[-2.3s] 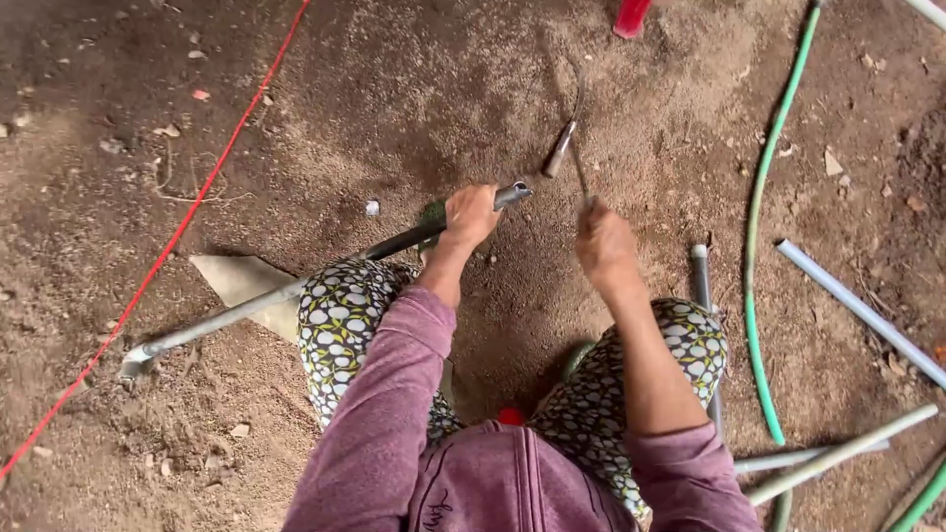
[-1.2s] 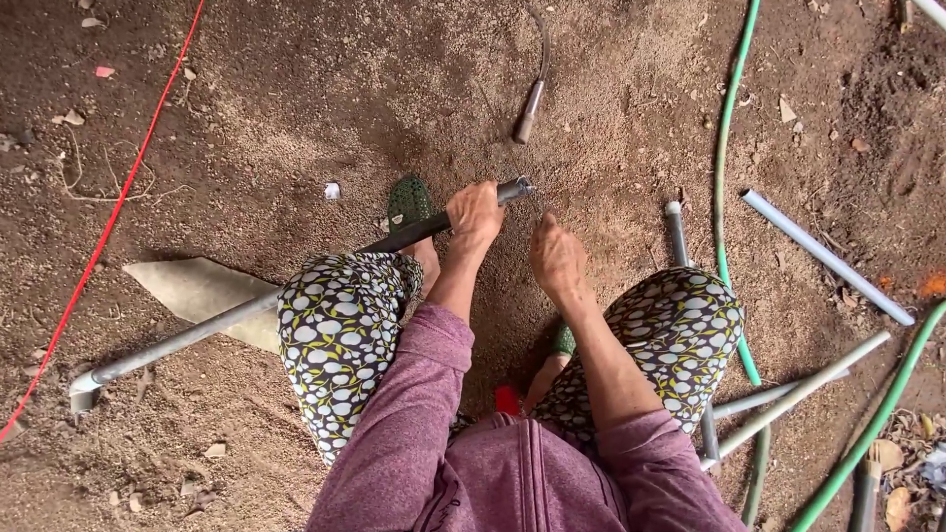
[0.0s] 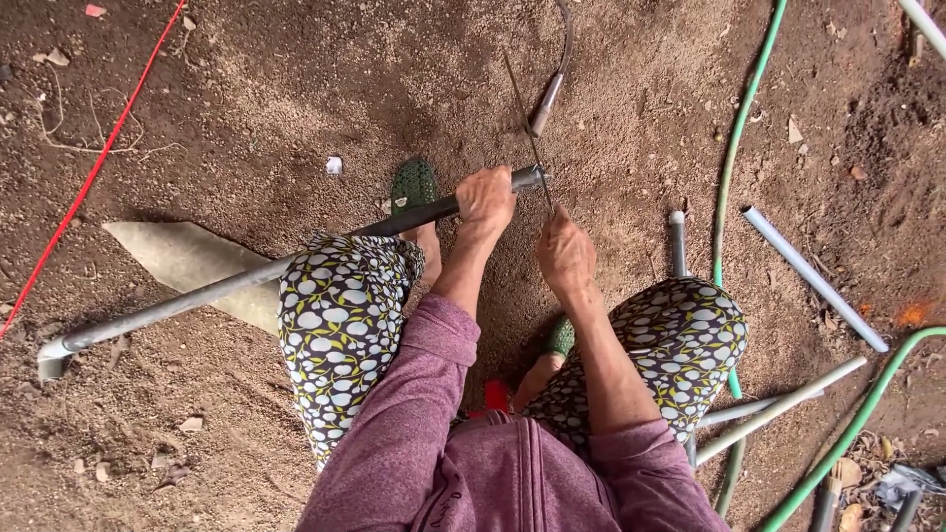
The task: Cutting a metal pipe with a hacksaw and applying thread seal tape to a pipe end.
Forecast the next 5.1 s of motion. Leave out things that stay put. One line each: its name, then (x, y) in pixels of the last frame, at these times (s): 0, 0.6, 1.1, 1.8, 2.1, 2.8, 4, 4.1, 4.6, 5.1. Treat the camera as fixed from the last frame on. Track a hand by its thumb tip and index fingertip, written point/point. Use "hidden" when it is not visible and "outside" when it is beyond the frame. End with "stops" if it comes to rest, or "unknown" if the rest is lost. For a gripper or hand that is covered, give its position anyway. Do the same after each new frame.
hacksaw: (529, 133) (524, 132) (535, 160) (543, 163) (547, 151) (550, 146) (543, 162) (548, 145) (550, 129) (544, 158)
right hand: (550, 219)/(556, 214) (546, 218)/(548, 217) (552, 235)/(551, 232) (548, 246)/(549, 252) (541, 234)/(577, 242) (555, 230)/(554, 241) (557, 244)/(551, 264) (554, 235)/(554, 237) (558, 206)/(555, 215) (557, 230)/(551, 255)

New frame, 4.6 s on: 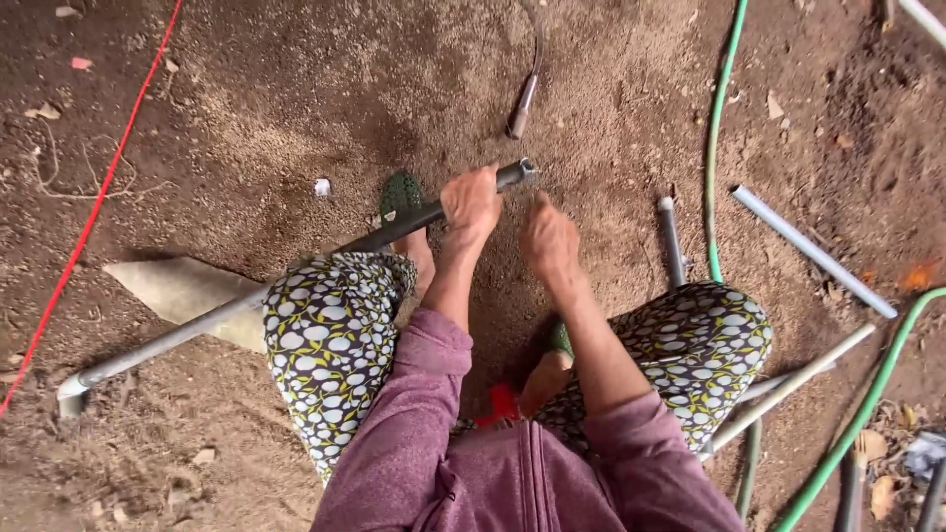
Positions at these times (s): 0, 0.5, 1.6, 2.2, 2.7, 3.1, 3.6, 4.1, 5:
long grey pipe with elbow fitting: (293, 279) (276, 281) (281, 284) (279, 277) (290, 280) (291, 272) (303, 255) (280, 277) (286, 253)
hacksaw: (519, 133) (517, 162) (513, 142) (516, 142) (513, 135) (500, 117) (575, 106) (670, 99) (527, 113)
left hand: (491, 185)/(488, 176) (481, 183)/(480, 173) (485, 177)/(485, 186) (491, 174)/(495, 191) (484, 195)/(482, 187) (488, 203)/(486, 196) (493, 172)/(488, 153) (471, 170)/(459, 152) (507, 173)/(495, 156)
right hand: (535, 207)/(533, 216) (535, 230)/(533, 255) (525, 210)/(520, 237) (526, 204)/(524, 228) (524, 206)/(520, 225) (523, 223)/(515, 222) (586, 229)/(564, 244) (650, 228)/(621, 250) (553, 216)/(550, 226)

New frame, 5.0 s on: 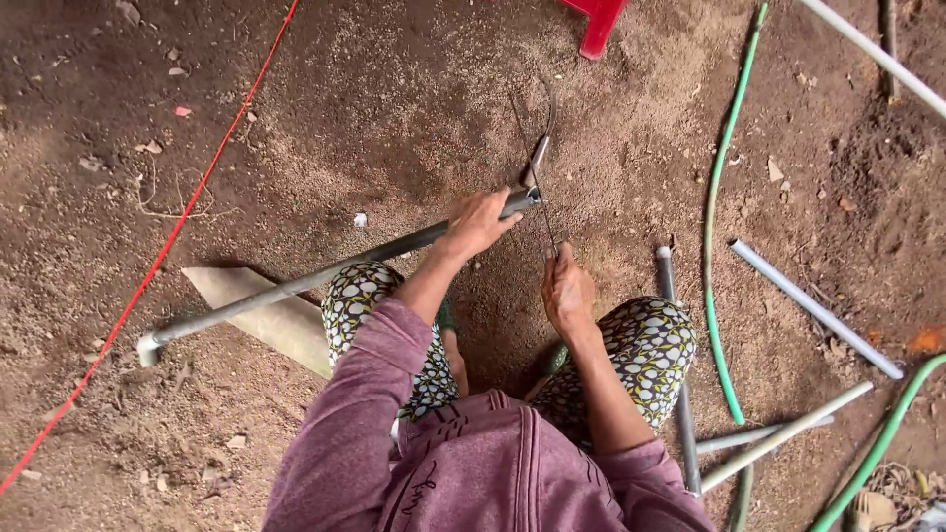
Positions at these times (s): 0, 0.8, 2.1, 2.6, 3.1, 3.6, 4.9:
long grey pipe with elbow fitting: (337, 270) (367, 290) (353, 280) (360, 283) (353, 287) (345, 283) (330, 291)
hacksaw: (534, 171) (558, 171) (537, 190) (538, 181) (534, 170) (534, 190) (536, 213)
left hand: (515, 218)/(506, 204) (544, 230)/(536, 217) (516, 207)/(509, 189) (527, 218)/(519, 199) (521, 216)/(515, 201) (512, 203)/(504, 187) (504, 207)/(497, 195)
right hand: (552, 254)/(550, 263) (572, 253)/(568, 265) (574, 252)/(561, 275) (566, 244)/(564, 253) (560, 235)/(555, 250) (567, 257)/(565, 269) (561, 261)/(560, 269)

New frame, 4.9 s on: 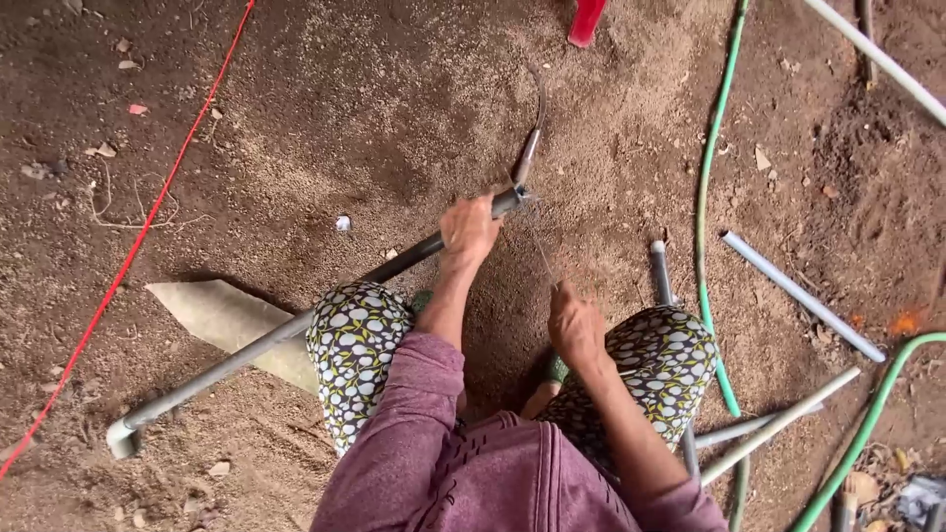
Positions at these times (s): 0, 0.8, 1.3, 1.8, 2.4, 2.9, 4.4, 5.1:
hacksaw: (531, 222) (517, 185) (526, 216) (531, 231) (526, 196) (523, 192) (521, 236) (514, 186)
left hand: (497, 217)/(489, 203) (507, 228)/(499, 213) (498, 224)/(491, 209) (497, 227)/(488, 207) (512, 233)/(503, 216) (510, 229)/(499, 213) (492, 229)/(482, 211) (503, 229)/(492, 212)
right hand: (559, 272)/(557, 279) (547, 247)/(546, 267) (550, 274)/(548, 303) (556, 290)/(550, 309) (551, 254)/(540, 288) (549, 251)/(541, 285) (552, 265)/(544, 304) (539, 247)/(536, 275)

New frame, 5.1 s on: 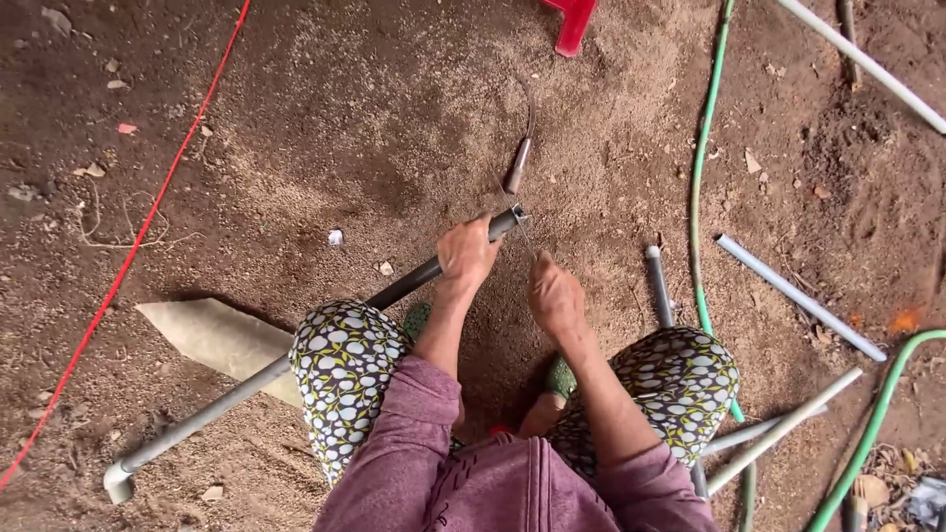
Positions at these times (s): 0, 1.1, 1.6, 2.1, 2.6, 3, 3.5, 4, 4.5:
hacksaw: (508, 195) (513, 239) (518, 236) (517, 219) (510, 209) (518, 224) (511, 211) stops
right hand: (535, 256)/(533, 284) (548, 310)/(543, 299) (547, 285)/(543, 308) (546, 295)/(548, 279) (539, 269)/(539, 298) (543, 284)/(539, 301) (543, 280)/(544, 286) (544, 266)/(539, 298) (540, 275)/(542, 287)

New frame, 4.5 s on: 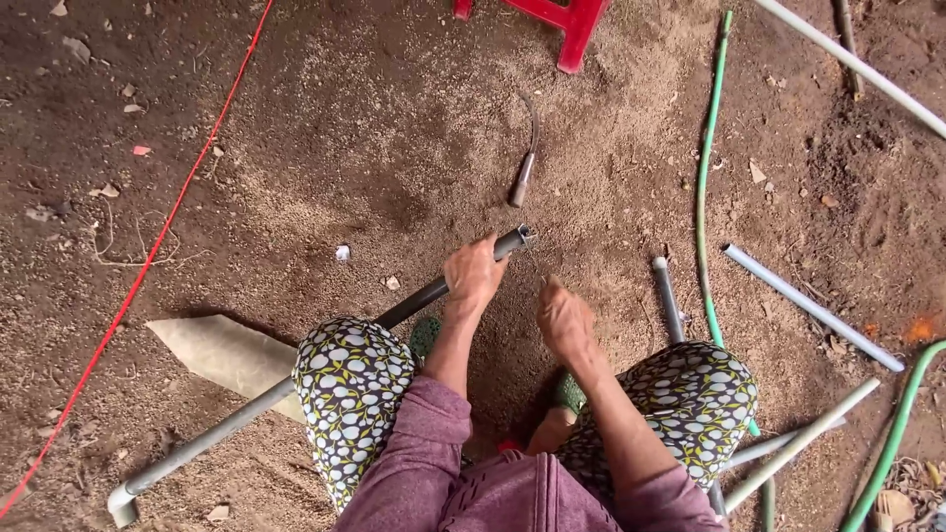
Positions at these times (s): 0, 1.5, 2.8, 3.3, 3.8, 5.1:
long grey pipe with elbow fitting: (318, 365) (320, 370) (332, 365) (330, 365) (324, 363) (355, 373)
hacksaw: (519, 222) (534, 271) (529, 241) (533, 250) (525, 256) (505, 167)
left hand: (503, 260)/(492, 238) (507, 265)/(491, 249) (515, 268)/(504, 252) (513, 271)/(502, 256) (501, 262)/(489, 246) (501, 239)/(478, 213)
right hand: (547, 286)/(550, 298) (557, 318)/(560, 320) (564, 310)/(564, 300) (551, 299)/(550, 316) (554, 313)/(556, 339) (549, 257)/(544, 255)

